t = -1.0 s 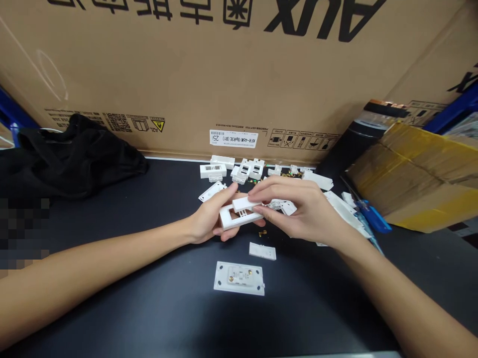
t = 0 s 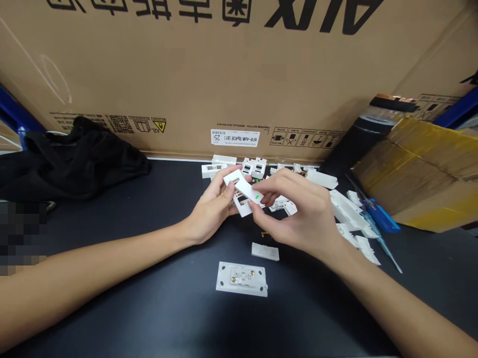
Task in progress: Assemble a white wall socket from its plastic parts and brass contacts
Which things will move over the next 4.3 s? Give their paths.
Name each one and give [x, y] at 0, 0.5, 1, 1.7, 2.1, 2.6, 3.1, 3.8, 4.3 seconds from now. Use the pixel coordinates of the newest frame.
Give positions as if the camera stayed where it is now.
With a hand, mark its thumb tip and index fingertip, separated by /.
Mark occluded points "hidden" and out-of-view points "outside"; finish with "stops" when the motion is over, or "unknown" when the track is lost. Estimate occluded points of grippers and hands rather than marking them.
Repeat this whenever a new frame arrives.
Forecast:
white plastic switch housing: [239, 195] [243, 196] [244, 195] [247, 196] [246, 196] [246, 202] [244, 198] [248, 201] [319, 280]
white rocker with green mark: [249, 190] [249, 184] [247, 187] [250, 190] [250, 189] [249, 193] [248, 191] [251, 201] [322, 273]
left hand: [240, 181]/[242, 170] [243, 182]/[243, 164] [240, 181]/[235, 181] [246, 194]/[242, 186] [247, 203]/[242, 190] [245, 196]/[245, 191] [244, 207]/[240, 196] [244, 193]/[251, 186] [236, 304]/[255, 286]
right hand: [257, 201]/[253, 199] [260, 194]/[257, 193] [261, 195]/[258, 196] [253, 202]/[255, 180] [250, 206]/[253, 193] [248, 206]/[250, 193] [248, 209]/[254, 195] [257, 212]/[250, 198] [326, 289]/[320, 269]

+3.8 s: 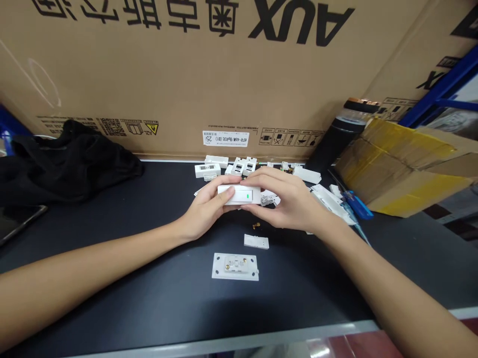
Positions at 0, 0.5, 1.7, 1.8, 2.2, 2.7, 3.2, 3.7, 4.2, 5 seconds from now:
white plastic switch housing: [238, 195] [301, 260] [282, 246] [283, 248] [291, 250] [274, 251] [258, 246] [255, 246] [255, 244] [264, 241]
white rocker with green mark: [241, 195] [303, 253] hidden hidden hidden hidden hidden hidden hidden [271, 240]
white base plate with brass contacts: [235, 266] [235, 271] [241, 286] [251, 289] [262, 289] [251, 250] [244, 252] [247, 256] [250, 257] [248, 251]
left hand: [235, 187]/[241, 182] [230, 287]/[247, 269] [218, 276]/[240, 241] [221, 283]/[244, 244] [248, 286]/[261, 259] [245, 270]/[249, 236] [243, 268]/[250, 233] [242, 270]/[248, 232] [242, 262]/[249, 232] [240, 261]/[241, 236]
right hand: [247, 204]/[240, 192] [307, 266]/[301, 250] [285, 260]/[281, 243] [286, 263]/[282, 246] [292, 261]/[289, 247] [282, 267]/[276, 244] [270, 264]/[262, 238] [267, 264]/[256, 237] [267, 263]/[255, 233] [275, 258]/[263, 231]

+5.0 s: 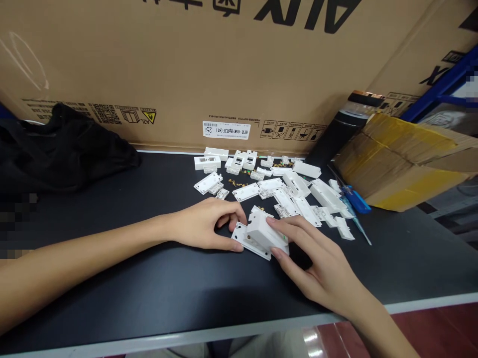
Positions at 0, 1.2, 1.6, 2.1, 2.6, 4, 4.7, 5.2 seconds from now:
white plastic switch housing: [267, 232] [263, 245] [264, 247] [274, 234] [267, 250] [273, 263] [264, 251] [306, 242]
white rocker with green mark: [273, 231] [265, 238] [265, 239] [277, 227] [269, 246] [273, 247] [267, 244] [309, 235]
white base plate with brass contacts: [250, 242] [255, 255] [256, 257] [254, 246] [255, 258] hidden [268, 265] [255, 247]
left hand: [242, 252]/[242, 228] [250, 259]/[260, 235] [250, 260]/[262, 236] [240, 253]/[250, 217] [254, 266]/[271, 243] [265, 280]/[269, 258] [267, 270]/[258, 247] [242, 258]/[253, 218]
right hand: [278, 249]/[267, 222] [275, 263]/[274, 243] [278, 259]/[274, 241] [286, 246]/[280, 229] [279, 260]/[272, 240] [277, 268]/[282, 258] [276, 264]/[275, 246] [319, 253]/[317, 238]

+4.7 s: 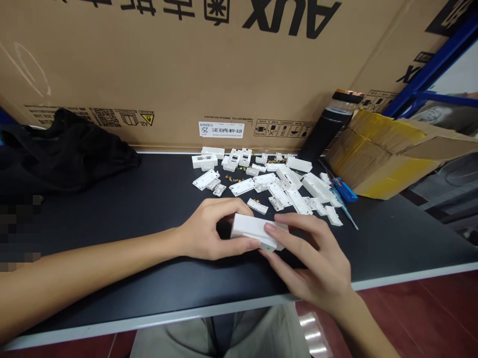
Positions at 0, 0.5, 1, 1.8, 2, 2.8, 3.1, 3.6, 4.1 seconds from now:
white plastic switch housing: [258, 233] [296, 226] [271, 223] [257, 230] stops
white rocker with green mark: [260, 227] [299, 219] [273, 217] [260, 227] [259, 226] [264, 227] [262, 228] hidden hidden
white base plate with brass contacts: [261, 246] [251, 234] [253, 234] [250, 240] [251, 240] [248, 234] [247, 235] hidden hidden
left hand: [260, 247]/[252, 229] [239, 244]/[248, 208] [244, 243]/[248, 209] [240, 242]/[245, 209] [238, 240]/[244, 207] [240, 239]/[244, 211] [241, 238]/[246, 207] [242, 237]/[246, 213] [244, 228]/[236, 210]
right hand: [269, 245]/[266, 226] [307, 234]/[305, 221] [284, 232]/[278, 219] [266, 241]/[262, 222] [267, 241]/[262, 222] [267, 243]/[258, 218] [265, 243]/[257, 219] [262, 244]/[254, 219] [257, 248]/[274, 247]

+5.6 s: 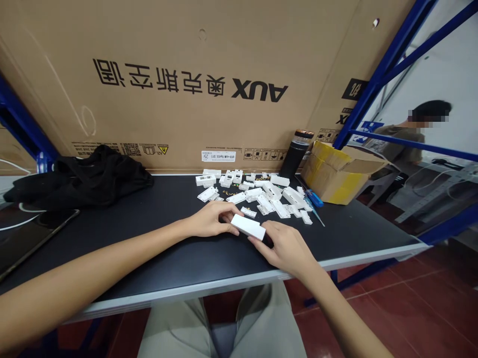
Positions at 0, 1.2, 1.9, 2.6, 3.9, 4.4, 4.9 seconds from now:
white plastic switch housing: [248, 227] [250, 236] [247, 229] [237, 233] [163, 177] [166, 177] [172, 176]
left hand: [240, 234]/[242, 220] [251, 254]/[253, 231] [240, 251]/[248, 219] [231, 234]/[238, 228] [168, 189]/[161, 184] [169, 190]/[164, 181] [176, 189]/[173, 182]
right hand: [251, 236]/[263, 241] [246, 244]/[258, 239] [258, 239]/[253, 234] [248, 245]/[244, 235] [250, 242]/[249, 237] [255, 223]/[254, 222] [257, 183]/[259, 184]

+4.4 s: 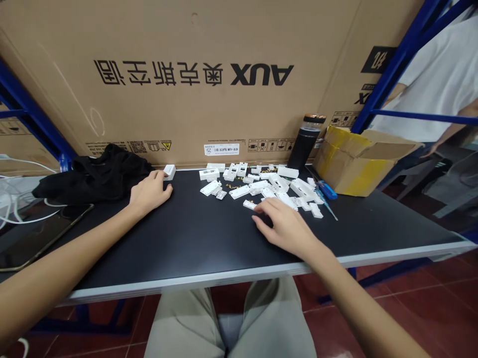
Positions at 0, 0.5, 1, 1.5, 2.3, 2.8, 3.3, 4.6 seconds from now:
white plastic switch housing: [209, 174] [209, 174] [214, 172] [214, 174] [209, 172] [206, 158] [207, 169] [206, 172]
left hand: [172, 185]/[168, 177] [179, 184]/[177, 177] [215, 176]/[215, 172] [215, 171]/[216, 174] [209, 158]/[211, 165] [207, 161]/[201, 155] [203, 174]/[204, 165] [205, 174]/[205, 174]
right hand: [256, 217]/[256, 215] [260, 175]/[263, 177] [272, 177]/[274, 178] [268, 178]/[273, 181] [262, 180]/[267, 183] [262, 181]/[266, 184] [263, 181]/[265, 183] [267, 181]/[265, 186]

